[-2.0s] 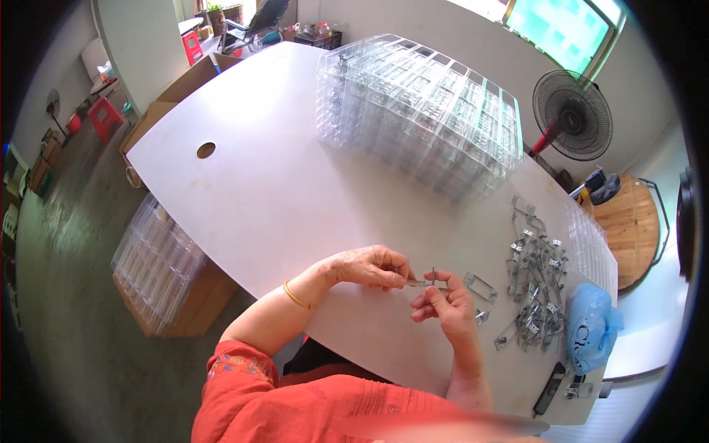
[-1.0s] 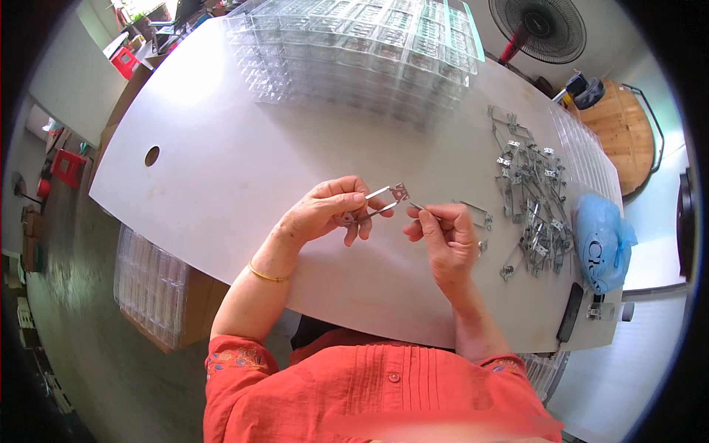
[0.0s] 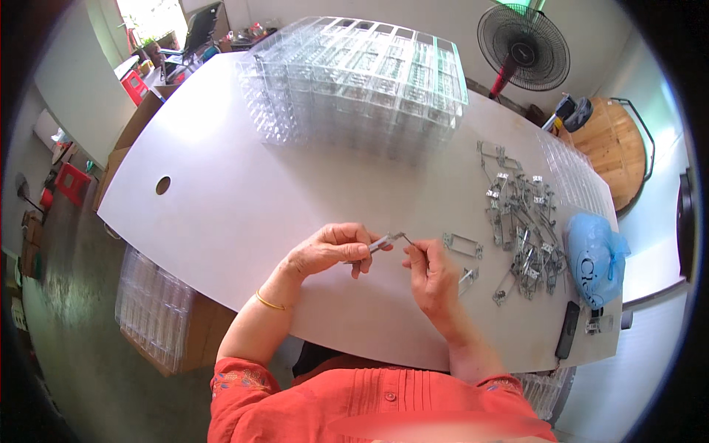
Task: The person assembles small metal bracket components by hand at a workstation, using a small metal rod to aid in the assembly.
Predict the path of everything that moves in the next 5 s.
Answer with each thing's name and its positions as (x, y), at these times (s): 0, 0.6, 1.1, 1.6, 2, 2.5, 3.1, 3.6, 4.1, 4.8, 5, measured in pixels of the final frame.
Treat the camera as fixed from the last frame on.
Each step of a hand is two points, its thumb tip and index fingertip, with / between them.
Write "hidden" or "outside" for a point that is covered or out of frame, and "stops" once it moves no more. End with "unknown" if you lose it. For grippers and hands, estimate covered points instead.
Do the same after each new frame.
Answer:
rectangular metal bracket: (377, 246) (383, 264) (384, 253) (382, 252) (383, 248) (344, 222) (331, 240) (323, 238) (263, 33) hidden hidden
small metal rod: (410, 241) (406, 255) (419, 245) (404, 253) (402, 253) (373, 271) (360, 295) (356, 289) (359, 291) (358, 299) (356, 299)
left hand: (366, 247)/(368, 255) (373, 264)/(370, 273) (372, 253)/(371, 263) (369, 246)/(369, 256) (373, 247)/(371, 255) (339, 231)/(333, 230) (312, 251)/(316, 241) (310, 250)/(309, 246) (253, 38)/(248, 39) (287, 25)/(285, 25) (282, 30)/(284, 29)
right hand: (412, 251)/(416, 246) (412, 258)/(402, 255) (430, 236)/(428, 241) (404, 257)/(412, 257) (402, 259)/(409, 261) (375, 278)/(384, 277) (363, 296)/(372, 292) (362, 293)/(371, 288) (363, 290)/(370, 288) (363, 301)/(368, 297) (364, 303)/(368, 298)

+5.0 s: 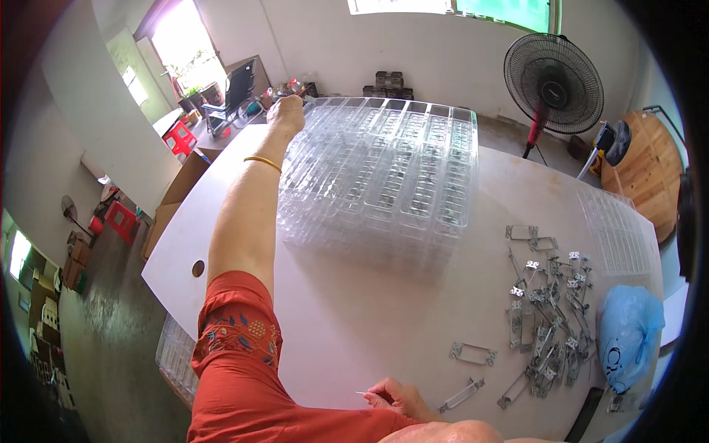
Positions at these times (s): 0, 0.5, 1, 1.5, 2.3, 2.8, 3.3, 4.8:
small metal rod: (362, 393) (366, 395) hidden hidden hidden hidden hidden (414, 349)
rectangular metal bracket: (473, 354) (473, 354) (473, 354) (482, 354) (385, 329) (375, 329) (383, 330) (381, 356)
left hand: (295, 114)/(298, 112) (292, 113)/(294, 111) (396, 265)/(402, 256) (473, 357)/(483, 344) (385, 309)/(394, 306) (379, 310)/(390, 314) (390, 312)/(400, 318) (386, 334)/(404, 343)
right hand: (368, 398)/(374, 392) (368, 396)/(374, 391) (350, 404)/(361, 401) (334, 419)/(345, 414) (344, 412)/(350, 407) (373, 434)/(347, 437) outside (414, 349)/(417, 347)

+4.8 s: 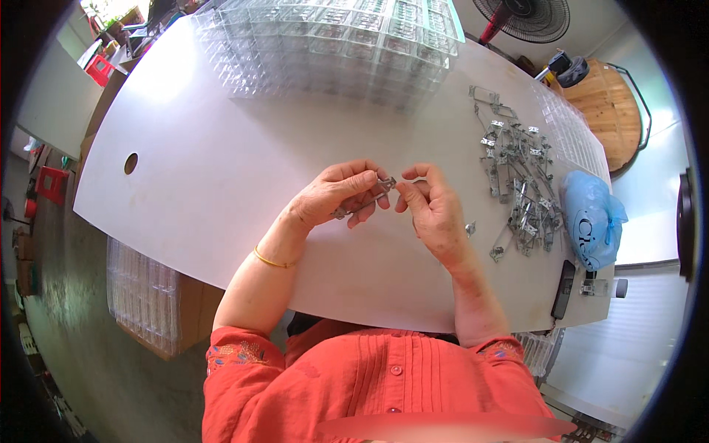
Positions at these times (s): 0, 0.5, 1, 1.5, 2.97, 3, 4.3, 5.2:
small metal rod: (403, 186) (412, 182) (409, 178) (403, 191) (408, 207) (408, 208) (402, 193) (391, 194)
rectangular metal bracket: (367, 197) (360, 183) (362, 185) (368, 198) (380, 206) (380, 207) (365, 203) (372, 207)
left hand: (371, 168)/(388, 183) (357, 150)/(382, 167) (361, 155)/(380, 168) (377, 181)/(385, 185) (386, 219)/(386, 208) (386, 220)/(386, 209) (370, 184)/(379, 188) (379, 215)/(378, 196)
right hand: (404, 185)/(404, 185) (415, 181)/(407, 171) (410, 185)/(403, 182) (402, 200)/(403, 194) (397, 208)/(396, 208) (397, 208)/(396, 209) (407, 206)/(417, 202) (403, 197)/(395, 198)

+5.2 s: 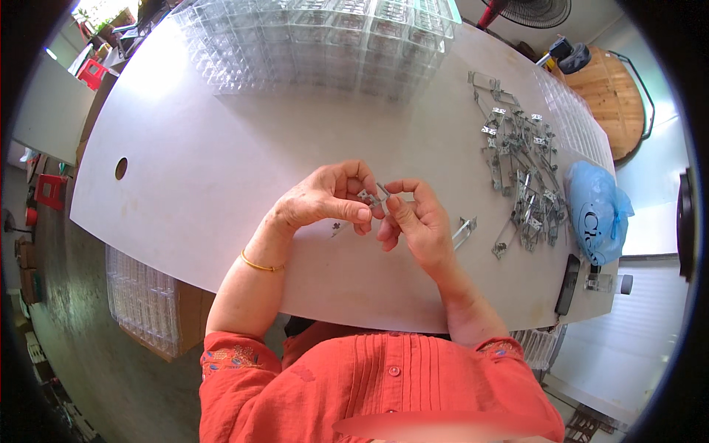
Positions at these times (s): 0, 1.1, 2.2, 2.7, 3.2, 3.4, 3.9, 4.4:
small metal rod: (384, 190) (391, 202) (394, 183) (394, 194) (409, 186) (407, 182) (403, 186) (395, 184)
rectangular metal bracket: (362, 206) (357, 215) (372, 178) (370, 197) (369, 194) (369, 194) (373, 194) (375, 198)
left hand: (371, 214)/(371, 193) (366, 197)/(373, 190) (356, 185)/(361, 144) (345, 169)/(370, 174) (363, 178)/(365, 191) (362, 178)/(364, 191) (368, 196)/(360, 202) (373, 207)/(360, 209)
right hand: (397, 194)/(390, 194) (401, 207)/(407, 200) (406, 189)/(400, 192) (404, 199)/(411, 199) (410, 194)/(416, 194) (413, 190)/(419, 190) (409, 195)/(414, 201) (407, 189)/(400, 204)

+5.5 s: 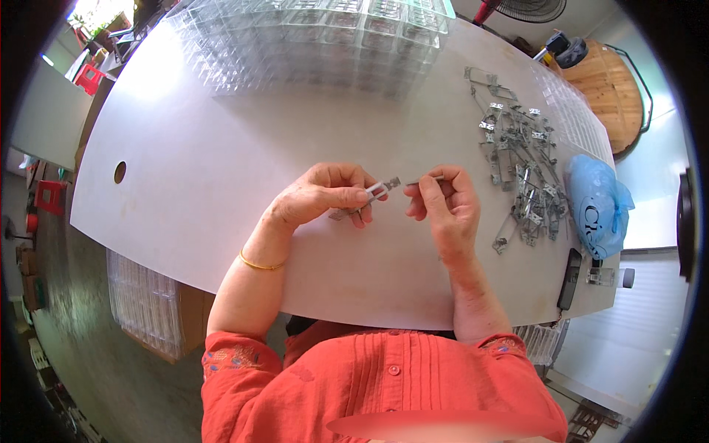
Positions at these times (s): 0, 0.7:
small metal rod: (419, 183) (401, 176)
left hand: (370, 200)/(366, 203) (360, 185)/(355, 190)
right hand: (427, 179)/(428, 178) (411, 189)/(418, 186)

